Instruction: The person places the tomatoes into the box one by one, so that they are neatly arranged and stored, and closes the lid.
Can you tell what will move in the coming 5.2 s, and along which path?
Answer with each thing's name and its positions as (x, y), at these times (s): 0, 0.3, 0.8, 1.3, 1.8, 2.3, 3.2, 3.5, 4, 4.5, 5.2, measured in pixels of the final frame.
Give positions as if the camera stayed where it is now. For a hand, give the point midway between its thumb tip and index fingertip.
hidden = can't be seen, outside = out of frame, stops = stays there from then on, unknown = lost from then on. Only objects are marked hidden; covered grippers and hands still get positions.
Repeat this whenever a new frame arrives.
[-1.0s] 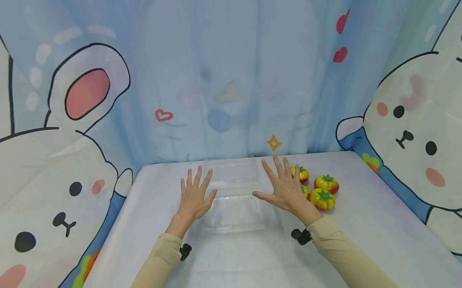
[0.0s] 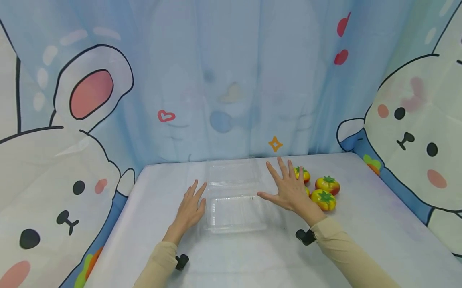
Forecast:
yellow-red tomato: (302, 175) (302, 175) (302, 175) (302, 175) (302, 175) (298, 175) (297, 174) (294, 173) (292, 170) (283, 171) (251, 184)
right hand: (275, 178) (278, 177) (286, 172) (298, 167) (306, 165) (310, 171) (308, 172) (305, 170) (302, 167) (294, 168) (263, 181)

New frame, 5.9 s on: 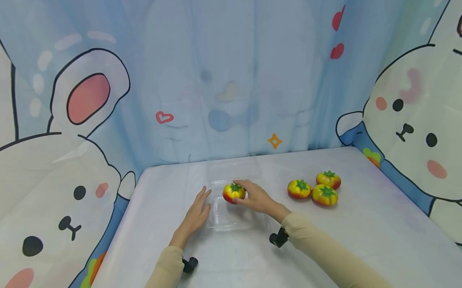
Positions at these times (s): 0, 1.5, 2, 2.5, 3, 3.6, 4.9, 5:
yellow-red tomato: (234, 193) (224, 197) stops
right hand: (246, 190) (237, 193) (235, 194) (238, 192) (259, 178) (295, 176) (309, 186) (308, 186)

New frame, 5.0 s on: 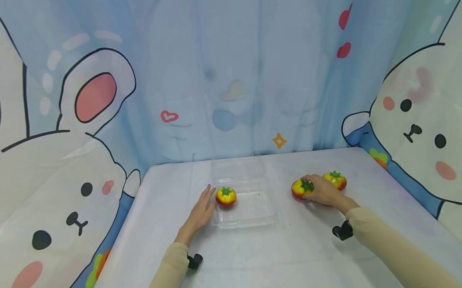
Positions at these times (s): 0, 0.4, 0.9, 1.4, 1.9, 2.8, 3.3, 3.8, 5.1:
yellow-red tomato: (302, 189) (298, 189) (294, 183) (277, 180) (254, 192) (238, 208) (232, 212) stops
right hand: (312, 187) (308, 186) (304, 181) (289, 178) (266, 190) (249, 205) (244, 208) (241, 209) (240, 209)

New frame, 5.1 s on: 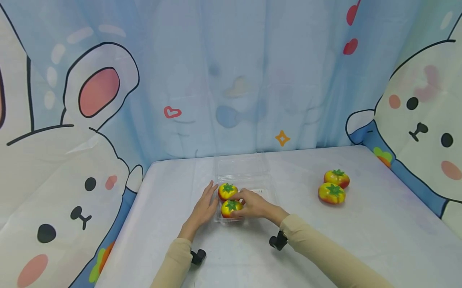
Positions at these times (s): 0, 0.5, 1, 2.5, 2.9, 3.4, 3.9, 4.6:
yellow-red tomato: (337, 178) (337, 178) (337, 178) (337, 177) (336, 177) (336, 175) (326, 171) (277, 184)
right hand: (242, 206) (246, 204) (252, 197) (349, 173) (349, 174) (350, 173) (339, 168) (290, 180)

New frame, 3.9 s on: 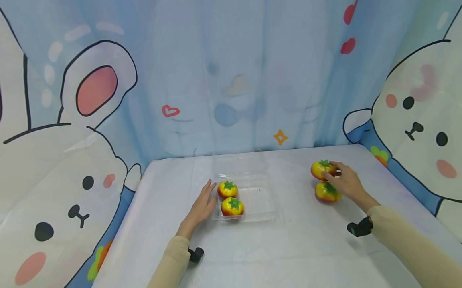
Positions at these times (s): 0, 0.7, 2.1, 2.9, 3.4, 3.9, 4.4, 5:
yellow-red tomato: (323, 170) (274, 182) (253, 204) stops
right hand: (336, 167) (288, 179) (267, 201) (267, 202) (267, 200) (281, 184) (319, 181) (336, 188)

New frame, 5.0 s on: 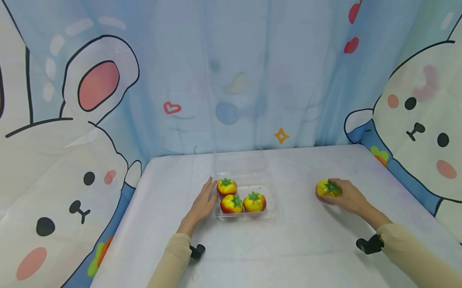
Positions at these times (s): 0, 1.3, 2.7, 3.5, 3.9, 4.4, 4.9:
yellow-red tomato: (328, 190) (301, 180) (253, 179) (249, 185) stops
right hand: (336, 187) (312, 177) (265, 177) (261, 182) stops

